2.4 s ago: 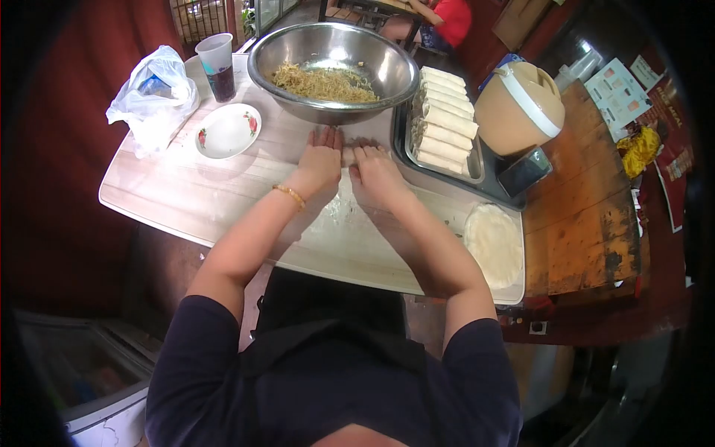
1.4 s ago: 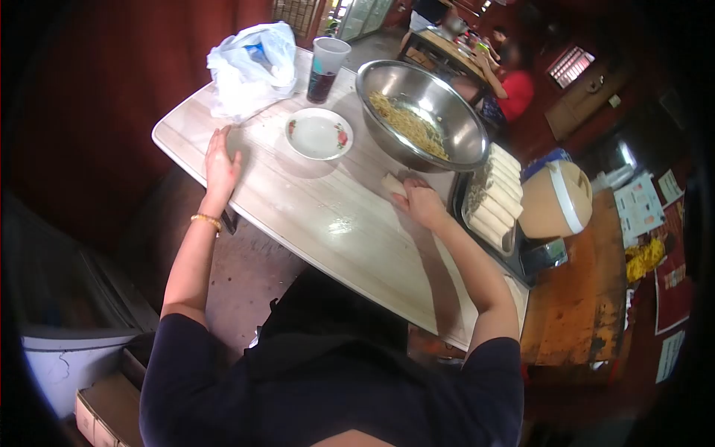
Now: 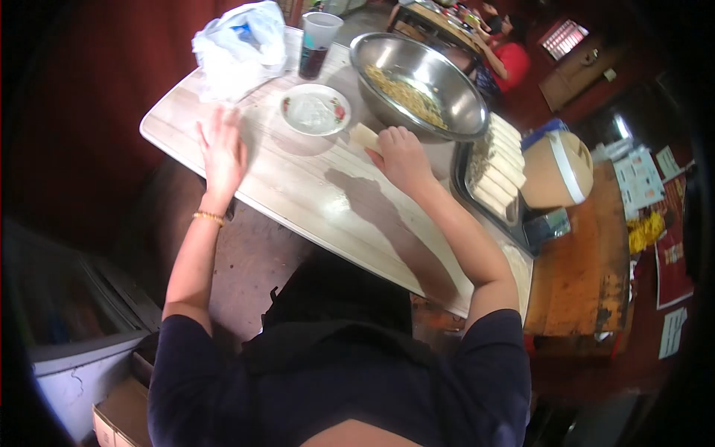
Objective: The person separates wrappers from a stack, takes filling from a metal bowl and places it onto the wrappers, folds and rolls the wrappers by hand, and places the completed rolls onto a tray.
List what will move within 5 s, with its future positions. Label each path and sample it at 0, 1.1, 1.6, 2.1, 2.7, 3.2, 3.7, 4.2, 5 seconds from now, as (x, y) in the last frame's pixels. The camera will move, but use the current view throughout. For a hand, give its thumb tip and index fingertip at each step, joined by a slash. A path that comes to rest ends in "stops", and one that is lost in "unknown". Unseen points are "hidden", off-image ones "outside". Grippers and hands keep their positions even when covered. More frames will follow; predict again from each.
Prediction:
rolled spring roll: (369, 139) (387, 238) (390, 221) (389, 223) (393, 222) (389, 220) (389, 213) (397, 201) (427, 200)
left hand: (237, 138)/(236, 114) (377, 239)/(387, 224) (384, 212)/(386, 191) (387, 214)/(387, 192) (393, 210)/(395, 202) (390, 207)/(388, 204) (389, 199)/(389, 194) (379, 203)/(390, 176) (421, 153)/(424, 130)
right hand: (370, 148)/(384, 141) (392, 258)/(400, 230) (386, 236)/(404, 200) unknown

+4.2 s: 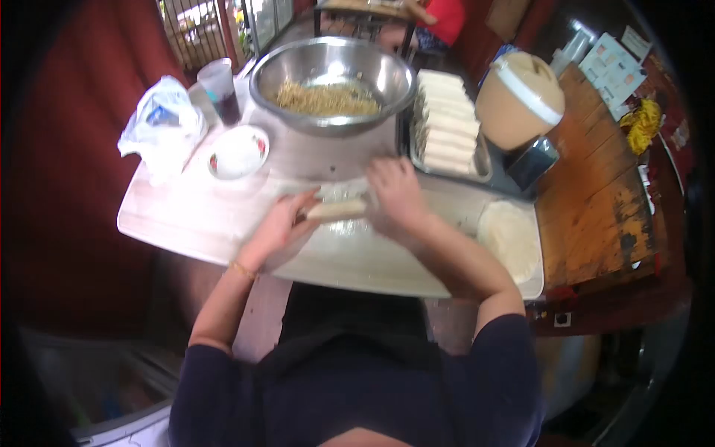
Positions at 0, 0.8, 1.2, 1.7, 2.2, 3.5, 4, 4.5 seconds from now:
rolled spring roll: (336, 209) (365, 196) (488, 139) (477, 152) (480, 157) stops
thin round wrapper: hidden hidden hidden hidden (516, 236) (516, 233) (534, 234) (480, 213)
left hand: (317, 219)/(318, 189) (338, 152)/(332, 129) (334, 161)/(330, 139) (330, 162)/(326, 140) (353, 183)/(341, 151) (488, 267)/(504, 248) (490, 267)/(501, 249) (484, 232)/(478, 228)
right hand: (375, 191)/(370, 172) (381, 200)/(375, 186) (489, 143)/(499, 133) (480, 146)/(483, 140) (490, 229)/(499, 225) (505, 249)/(506, 241) (546, 225)/(542, 227) (477, 235)/(475, 231)

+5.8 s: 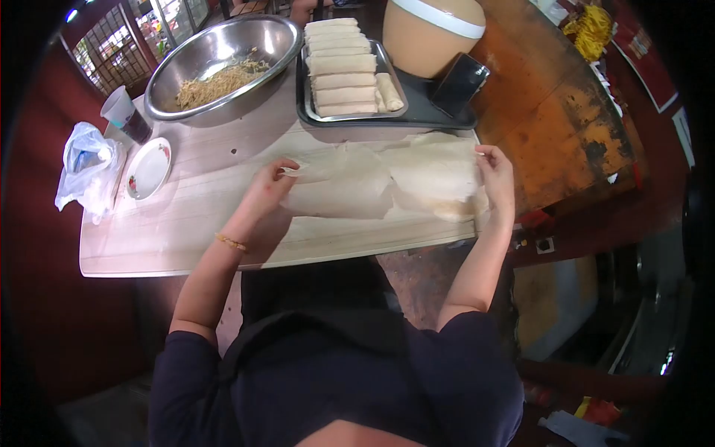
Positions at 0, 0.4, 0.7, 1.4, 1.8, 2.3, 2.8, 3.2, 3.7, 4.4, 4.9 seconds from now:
thin round wrapper: (338, 181) (333, 187) (291, 171) (364, 175) (363, 167) (388, 169) (357, 170) (350, 171) stops
thin round wrapper: (438, 177) (447, 181) (447, 181) (447, 181) (453, 175) stops
left hand: (294, 175)/(297, 167) (305, 153)/(308, 147) (279, 128)/(287, 122) (338, 143)/(338, 142) (337, 149)/(333, 128) (364, 146)/(364, 141) (329, 143)/(327, 131) (400, 206)/(407, 197) (404, 201)/(412, 193) (410, 181)/(418, 165) (409, 178)/(418, 159)
right hand: (478, 154)/(475, 145) (390, 163)/(395, 117) (314, 129)/(309, 113) (437, 158)/(447, 149) (433, 172)/(438, 168) (430, 149)/(429, 145) (439, 195)/(444, 185) (445, 207)/(448, 200) (448, 202)/(454, 196) (435, 177)/(437, 176) (427, 167)/(429, 167)

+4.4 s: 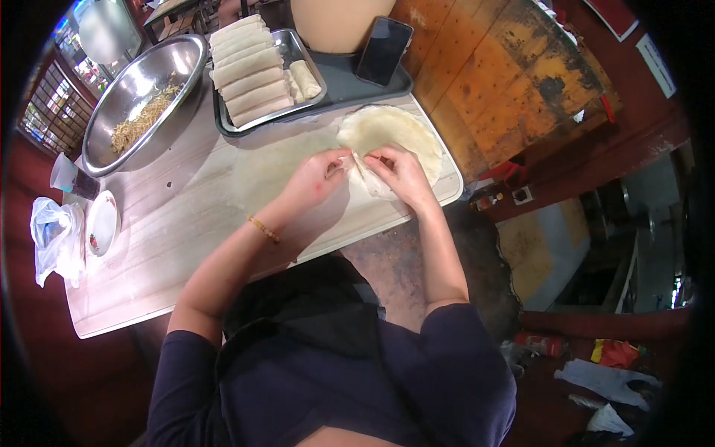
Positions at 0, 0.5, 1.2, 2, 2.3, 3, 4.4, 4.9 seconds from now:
thin round wrapper: (389, 148) (386, 146) (383, 148) (380, 141) (398, 143) (404, 133) (134, 196) (148, 247)
left hand: (342, 169)/(348, 149) (338, 166)/(345, 143) (333, 176)/(346, 162) (353, 183)/(364, 159) (354, 182)/(364, 158) (385, 171)/(381, 145) (111, 185)/(116, 179) (154, 251)/(155, 239)
right hand: (366, 159)/(371, 155) (358, 149)/(362, 148) (372, 139)/(376, 140) (401, 128)/(403, 127) (451, 105)/(454, 105) (440, 91)/(450, 100) (167, 150)/(170, 139) (266, 146)/(268, 135)

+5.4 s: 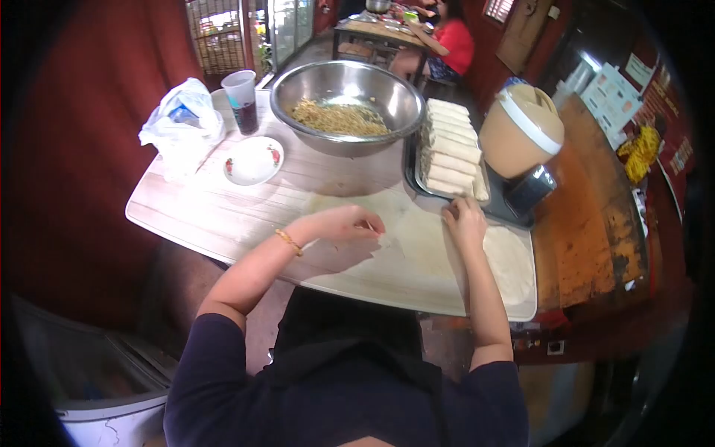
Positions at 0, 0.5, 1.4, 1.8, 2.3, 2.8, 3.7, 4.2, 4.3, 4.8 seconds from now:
thin round wrapper: (430, 244) (430, 244) (425, 233) (434, 236) (386, 223) (352, 251) (353, 245) stops
left hand: (375, 232)/(379, 227) (381, 234)/(384, 230) (412, 214)/(413, 201) (436, 226)/(436, 221) (350, 234)/(357, 218) (313, 233)/(312, 228) (314, 160)/(312, 151) (324, 165)/(322, 163) stops
right hand: (445, 209)/(453, 201) (437, 205)/(441, 199) (439, 216)/(448, 215) (443, 238)/(439, 191) (395, 194)/(398, 189) (385, 246)/(390, 246) (333, 140)/(327, 116) (359, 145)/(350, 136) stops

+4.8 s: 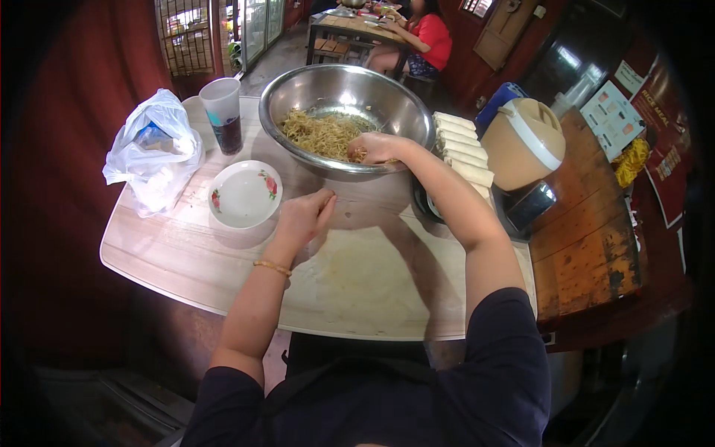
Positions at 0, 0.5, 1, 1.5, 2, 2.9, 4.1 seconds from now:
handful of shredded filling: (357, 153) (354, 151) (359, 139) (376, 114) (382, 242) (365, 271) (376, 263)
left hand: (334, 197)/(332, 196) (333, 198)/(328, 202) (334, 198)/(329, 200) (334, 202)/(332, 201) (335, 207)/(329, 203) (360, 288)/(360, 228) (376, 272)/(372, 248)
right hand: (360, 167)/(348, 153) (358, 161)/(345, 151) (361, 151)/(351, 139) (378, 121)/(362, 109) (391, 249)/(373, 238) (370, 281)/(350, 266) (380, 275)/(379, 249)

